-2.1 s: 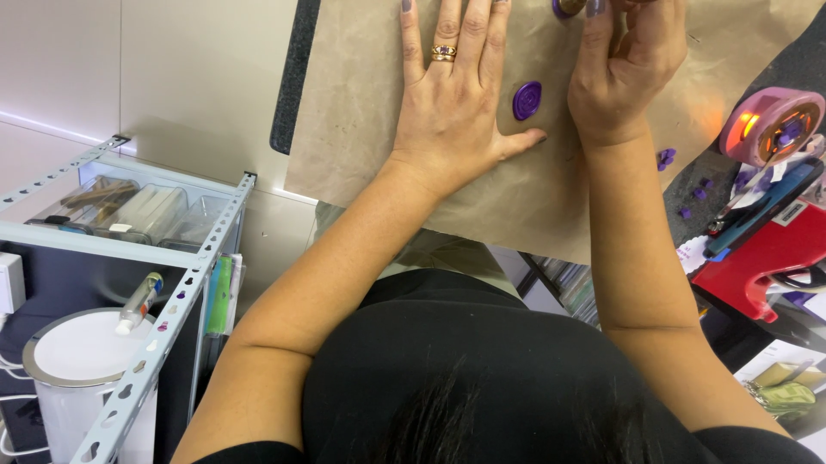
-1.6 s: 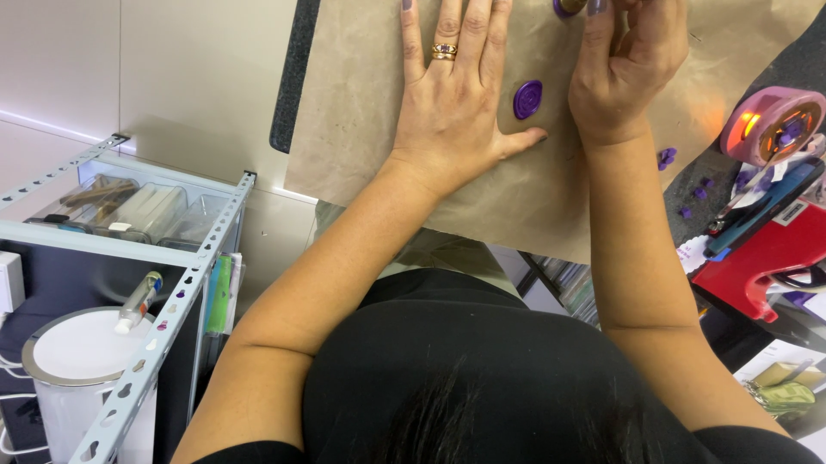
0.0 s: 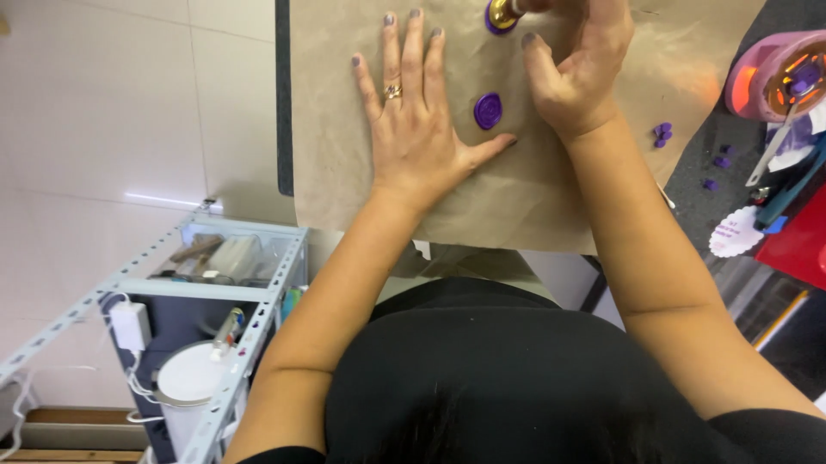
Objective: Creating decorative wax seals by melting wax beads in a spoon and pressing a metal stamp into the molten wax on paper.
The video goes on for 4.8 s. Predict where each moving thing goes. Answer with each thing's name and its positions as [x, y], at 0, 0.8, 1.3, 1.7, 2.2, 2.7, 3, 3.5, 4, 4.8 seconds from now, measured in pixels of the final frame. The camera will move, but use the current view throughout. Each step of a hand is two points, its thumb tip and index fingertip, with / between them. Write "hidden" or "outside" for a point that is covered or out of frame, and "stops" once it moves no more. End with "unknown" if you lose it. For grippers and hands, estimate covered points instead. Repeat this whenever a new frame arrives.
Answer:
left hand: [519, 136]/[436, 33] [513, 137]/[432, 39] [517, 134]/[432, 45] [516, 135]/[432, 46] [517, 137]/[432, 41] [510, 140]/[431, 33] [511, 138]/[432, 29] [512, 137]/[434, 29] [503, 138]/[433, 29] [495, 146]/[439, 34]
right hand: [542, 34]/outside [563, 46]/outside [547, 36]/outside [551, 32]/outside [558, 35]/outside outside outside [572, 40]/outside [575, 42]/outside [568, 20]/outside

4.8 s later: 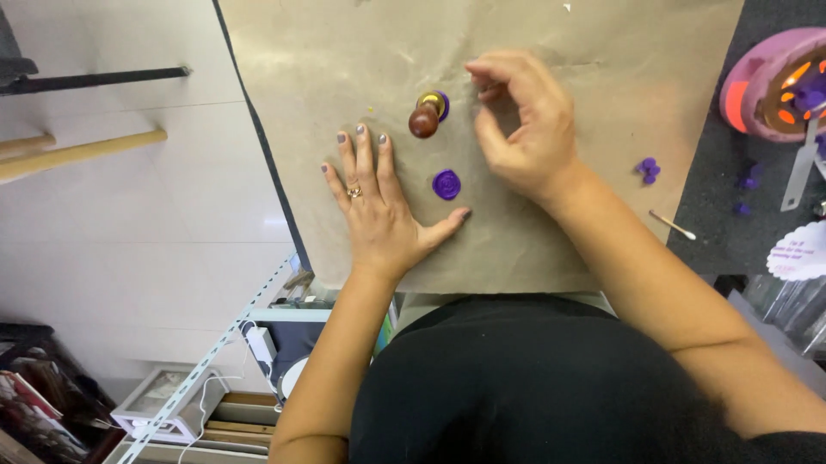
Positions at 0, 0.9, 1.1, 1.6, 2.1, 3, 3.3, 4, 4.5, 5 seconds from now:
left hand: [470, 207]/[384, 137] [474, 211]/[387, 142] [475, 211]/[387, 142] [473, 210]/[386, 138] [456, 193]/[365, 131] [353, 254]/[298, 236] [385, 288]/[392, 279] [428, 266]/[419, 243] [437, 255]/[435, 232] [441, 238]/[432, 215]
right hand: [486, 107]/[471, 70] [427, 115]/[439, 95] [425, 114]/[437, 95] [420, 140]/[466, 35] unknown

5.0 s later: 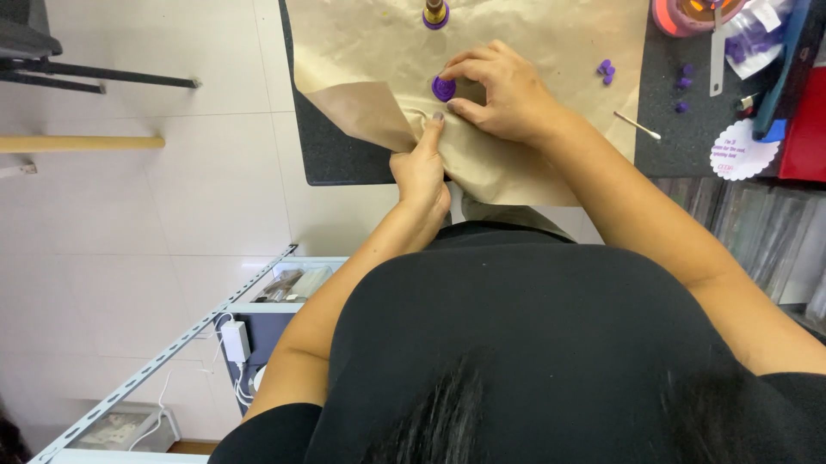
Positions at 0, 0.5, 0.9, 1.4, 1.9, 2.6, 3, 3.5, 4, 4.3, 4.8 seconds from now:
purple wax seal: [444, 88] [444, 84] [445, 81] [444, 79] [445, 80] [444, 76] [442, 78] [444, 74] [447, 64] [450, 58] [453, 50]
brown kraft paper sheet: [467, 41] [468, 37] [468, 36] [463, 38] [464, 40] [461, 38] [461, 38] [458, 41] [451, 42] [447, 43] [434, 61]
left hand: [440, 114]/[430, 114] [438, 127]/[432, 112] [442, 117]/[438, 104] [434, 97]/[437, 94] [442, 101]/[435, 93] [441, 108]/[436, 102] [440, 107]/[435, 105] [441, 109]/[439, 105] [441, 110]/[439, 105] [440, 109]/[436, 106] [440, 119]/[433, 115]
right hand: [453, 103]/[441, 82] [446, 106]/[440, 80] [442, 100]/[437, 75] [443, 93]/[438, 75] [447, 93]/[442, 77] [451, 77]/[460, 79] [446, 83]/[441, 77] [450, 72]/[460, 74] [454, 58]/[459, 59] [460, 51]/[461, 50] [462, 48]/[459, 51]

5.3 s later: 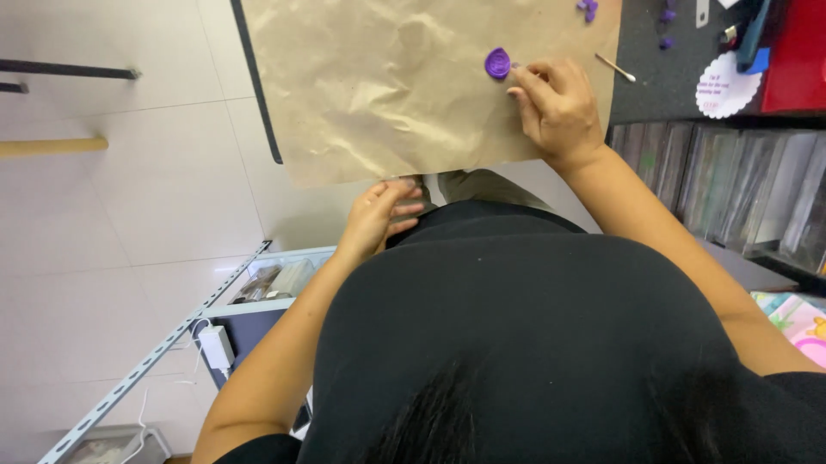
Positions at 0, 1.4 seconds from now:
purple wax seal: [498, 63] [491, 47]
left hand: [408, 184]/[412, 187] [479, 56]/[475, 51]
right hand: [518, 84]/[517, 68] [502, 37]/[499, 42]

